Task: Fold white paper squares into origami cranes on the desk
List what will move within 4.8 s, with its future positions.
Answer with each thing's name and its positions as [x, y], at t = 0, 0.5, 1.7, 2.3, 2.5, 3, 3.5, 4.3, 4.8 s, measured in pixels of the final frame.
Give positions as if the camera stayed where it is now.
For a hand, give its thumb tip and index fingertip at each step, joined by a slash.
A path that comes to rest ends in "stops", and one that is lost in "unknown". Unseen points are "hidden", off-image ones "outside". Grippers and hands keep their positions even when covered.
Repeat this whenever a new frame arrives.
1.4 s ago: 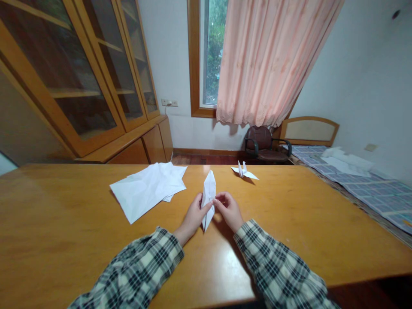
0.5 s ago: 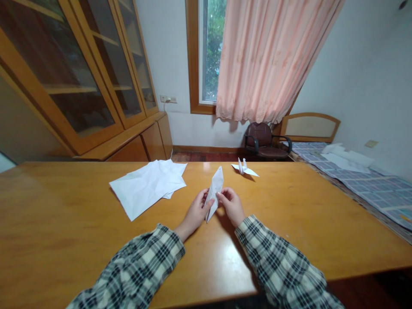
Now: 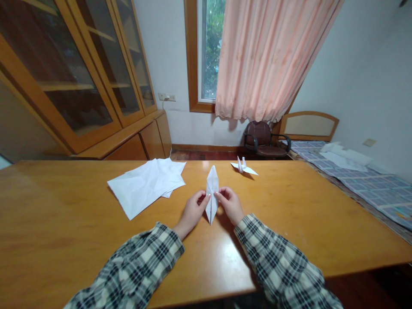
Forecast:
partly folded white paper crane: [212, 194] [209, 198] [212, 199] [213, 200] [212, 198] [213, 196] [212, 198] [215, 202] [216, 203]
left hand: [211, 196]/[211, 199] [208, 199]/[205, 205] [214, 205]/[210, 210] [214, 205]/[209, 211] [211, 201]/[208, 208] [210, 196]/[207, 195] [209, 195]/[211, 198] [214, 200]/[213, 201] [215, 202]/[215, 193]
right hand: [215, 193]/[218, 195] [211, 198]/[214, 201] [215, 193]/[213, 205] [216, 193]/[216, 205] [217, 192]/[217, 205] [219, 190]/[218, 202] [218, 191]/[218, 202] [219, 191]/[216, 198] [219, 191]/[212, 197]

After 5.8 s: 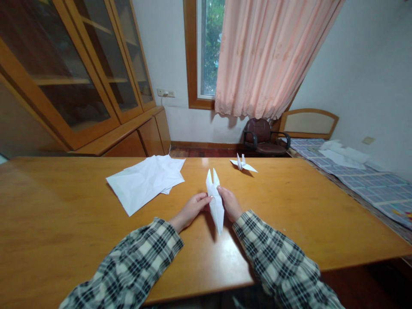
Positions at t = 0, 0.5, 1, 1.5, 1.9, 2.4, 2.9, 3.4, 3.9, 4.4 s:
partly folded white paper crane: [215, 200] [213, 199] [213, 199] [211, 203] [212, 206] [212, 207] [212, 210] [211, 213] stops
left hand: [214, 198]/[214, 203] [211, 196]/[210, 206] [211, 197]/[209, 207] [211, 195]/[212, 206] [212, 197]/[213, 207] [216, 203]/[214, 208] [217, 207]/[213, 215] [218, 208]/[212, 216] [218, 209]/[209, 215] [218, 211]/[208, 216]

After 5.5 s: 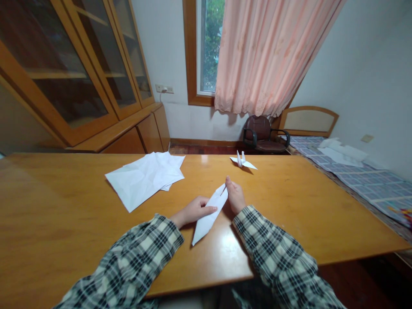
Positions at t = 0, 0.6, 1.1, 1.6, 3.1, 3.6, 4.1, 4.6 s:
partly folded white paper crane: [210, 214] [211, 214] [212, 211] [212, 211] [212, 211] [211, 202] [210, 199] [213, 195]
left hand: [218, 210]/[208, 214] [218, 209]/[208, 214] [218, 203]/[214, 211] [218, 202]/[214, 210] [218, 202]/[213, 211] [214, 194]/[215, 203] [212, 191]/[216, 197] [212, 193]/[214, 201]
right hand: [228, 178]/[225, 191] [226, 178]/[225, 188] [214, 188]/[217, 195] [216, 186]/[219, 195] [228, 177]/[229, 190] [224, 179]/[222, 193] [213, 189]/[217, 200] [217, 184]/[219, 196]

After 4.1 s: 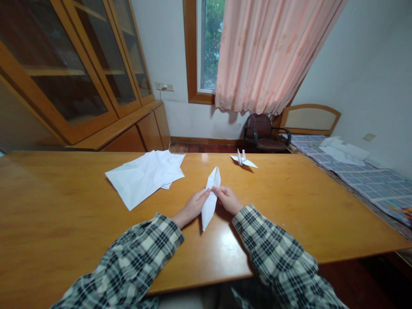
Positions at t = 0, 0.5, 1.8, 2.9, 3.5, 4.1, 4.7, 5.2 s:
partly folded white paper crane: [210, 197] [213, 193] [215, 181] [214, 177] [215, 176] [218, 178] [212, 185] [215, 191]
left hand: [212, 190]/[216, 195] [212, 192]/[214, 200] [213, 192]/[212, 201] [215, 195]/[212, 204] [217, 200]/[214, 207] [220, 208]/[218, 210] [211, 190]/[213, 198] [214, 194]/[215, 202]

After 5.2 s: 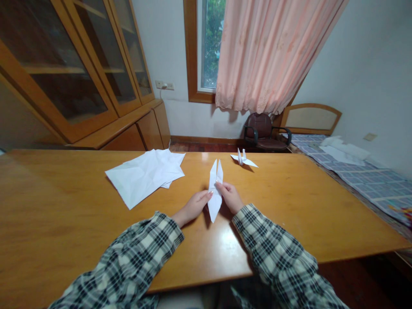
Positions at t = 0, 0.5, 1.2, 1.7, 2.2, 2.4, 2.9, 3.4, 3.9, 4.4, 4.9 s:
partly folded white paper crane: [215, 190] [212, 196] [214, 202] [212, 206] [211, 210] [211, 212] [214, 204] [213, 196] [206, 188] stops
left hand: [214, 193]/[215, 201] [213, 191]/[212, 199] [216, 196]/[213, 205] [215, 194]/[215, 202] [214, 192]/[213, 202] [215, 194]/[212, 204] [218, 199]/[214, 208] [214, 192]/[213, 200] [206, 185]/[207, 185] stops
right hand: [217, 183]/[216, 193] [213, 187]/[214, 197] [215, 186]/[216, 197] [215, 185]/[217, 196] [214, 187]/[216, 198] [216, 184]/[217, 195] [224, 178]/[224, 188] [214, 185]/[215, 194] [217, 185]/[217, 180] [212, 191]/[208, 188] [211, 191]/[208, 188]

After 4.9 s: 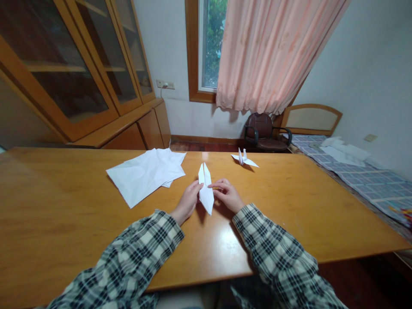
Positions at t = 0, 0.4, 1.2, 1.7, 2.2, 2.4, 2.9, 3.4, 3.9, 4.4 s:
partly folded white paper crane: [206, 189] [206, 188] [208, 189] [209, 190] [211, 193] stops
left hand: [205, 185]/[207, 182] [204, 183]/[205, 184] [206, 185]/[208, 186] [208, 186]/[210, 184] [211, 188]/[213, 187] [212, 189]/[214, 188] [212, 188]/[214, 189] stops
right hand: [212, 191]/[208, 187] [212, 190]/[208, 187] [214, 187]/[211, 187] [214, 186]/[213, 188] [214, 186]/[216, 190] [215, 185]/[216, 189] [215, 185]/[218, 190] [215, 184]/[218, 188] [214, 185]/[216, 192] [212, 187]/[216, 195]

